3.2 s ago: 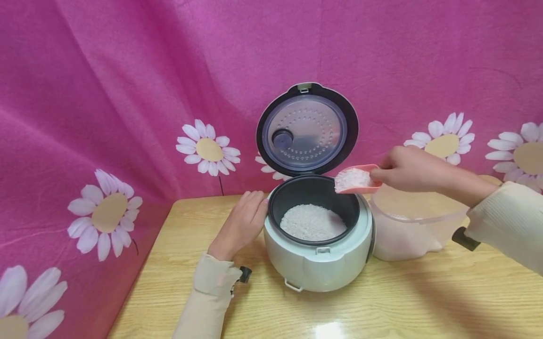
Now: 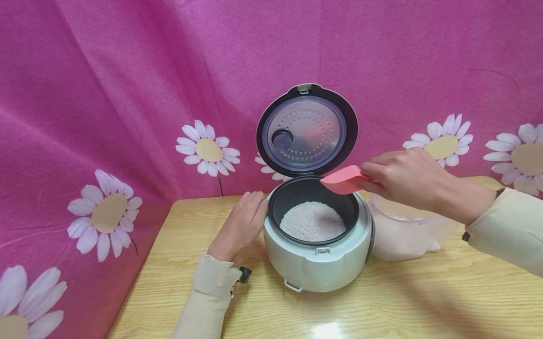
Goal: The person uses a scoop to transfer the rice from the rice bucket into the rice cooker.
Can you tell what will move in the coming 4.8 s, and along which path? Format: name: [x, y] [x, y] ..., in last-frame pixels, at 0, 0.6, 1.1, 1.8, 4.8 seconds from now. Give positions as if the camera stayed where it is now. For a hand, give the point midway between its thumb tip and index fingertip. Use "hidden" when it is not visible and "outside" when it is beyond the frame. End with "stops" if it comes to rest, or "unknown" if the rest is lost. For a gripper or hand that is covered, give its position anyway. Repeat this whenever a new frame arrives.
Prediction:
pink plastic rice scoop: [345, 180] [358, 179] [391, 173] [425, 192] hidden
right hand: [363, 182] [383, 179] [418, 172] [443, 190] unknown

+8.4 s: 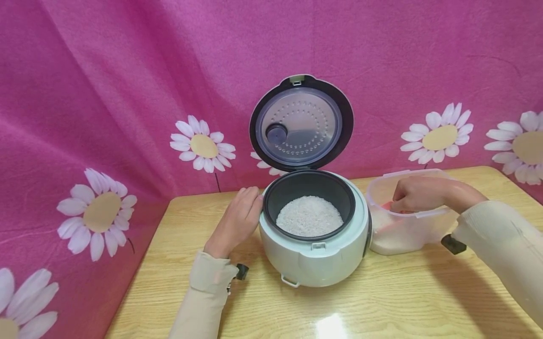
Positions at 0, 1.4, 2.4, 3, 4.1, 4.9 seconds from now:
pink plastic rice scoop: [389, 209] [389, 209] [390, 207] [391, 206] [396, 196] [407, 187]
right hand: [399, 207] [399, 208] [397, 208] [396, 205] [406, 196] [417, 186]

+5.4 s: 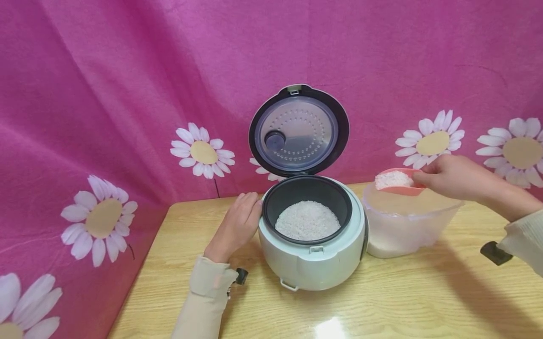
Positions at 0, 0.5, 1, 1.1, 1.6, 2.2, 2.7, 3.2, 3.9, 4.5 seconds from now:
pink plastic rice scoop: [400, 182] [380, 180] [354, 188] [349, 189] [333, 197] [321, 199] [314, 189] [315, 187] [342, 172] [381, 178]
right hand: [411, 184] [397, 184] [375, 191] [371, 192] [356, 196] [339, 195] [334, 195] [332, 193] [363, 181] [403, 183]

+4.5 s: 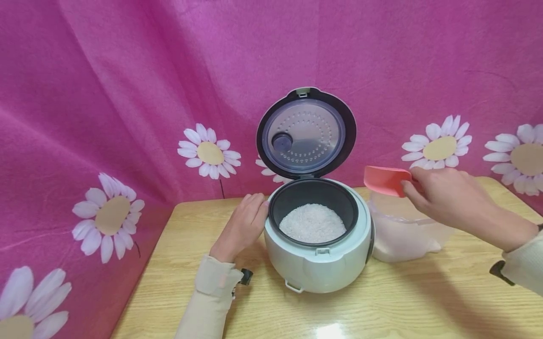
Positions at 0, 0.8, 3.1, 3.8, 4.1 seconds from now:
pink plastic rice scoop: [388, 181] [417, 193] hidden hidden [394, 216]
right hand: [410, 186] [439, 197] unknown

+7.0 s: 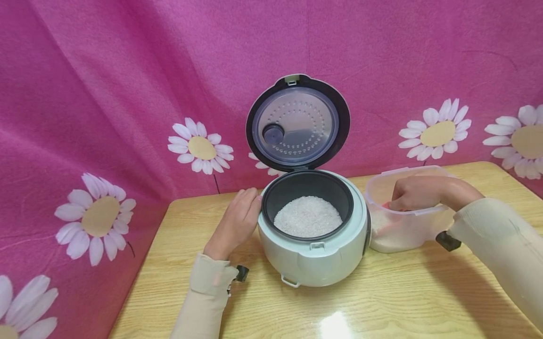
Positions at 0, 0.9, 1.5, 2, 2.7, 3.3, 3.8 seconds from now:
pink plastic rice scoop: [388, 208] [388, 207] [388, 206] [390, 204] [391, 202] [392, 197] [398, 193]
right hand: [395, 208] [398, 206] [397, 204] [400, 202] [401, 200] [407, 196] [422, 189]

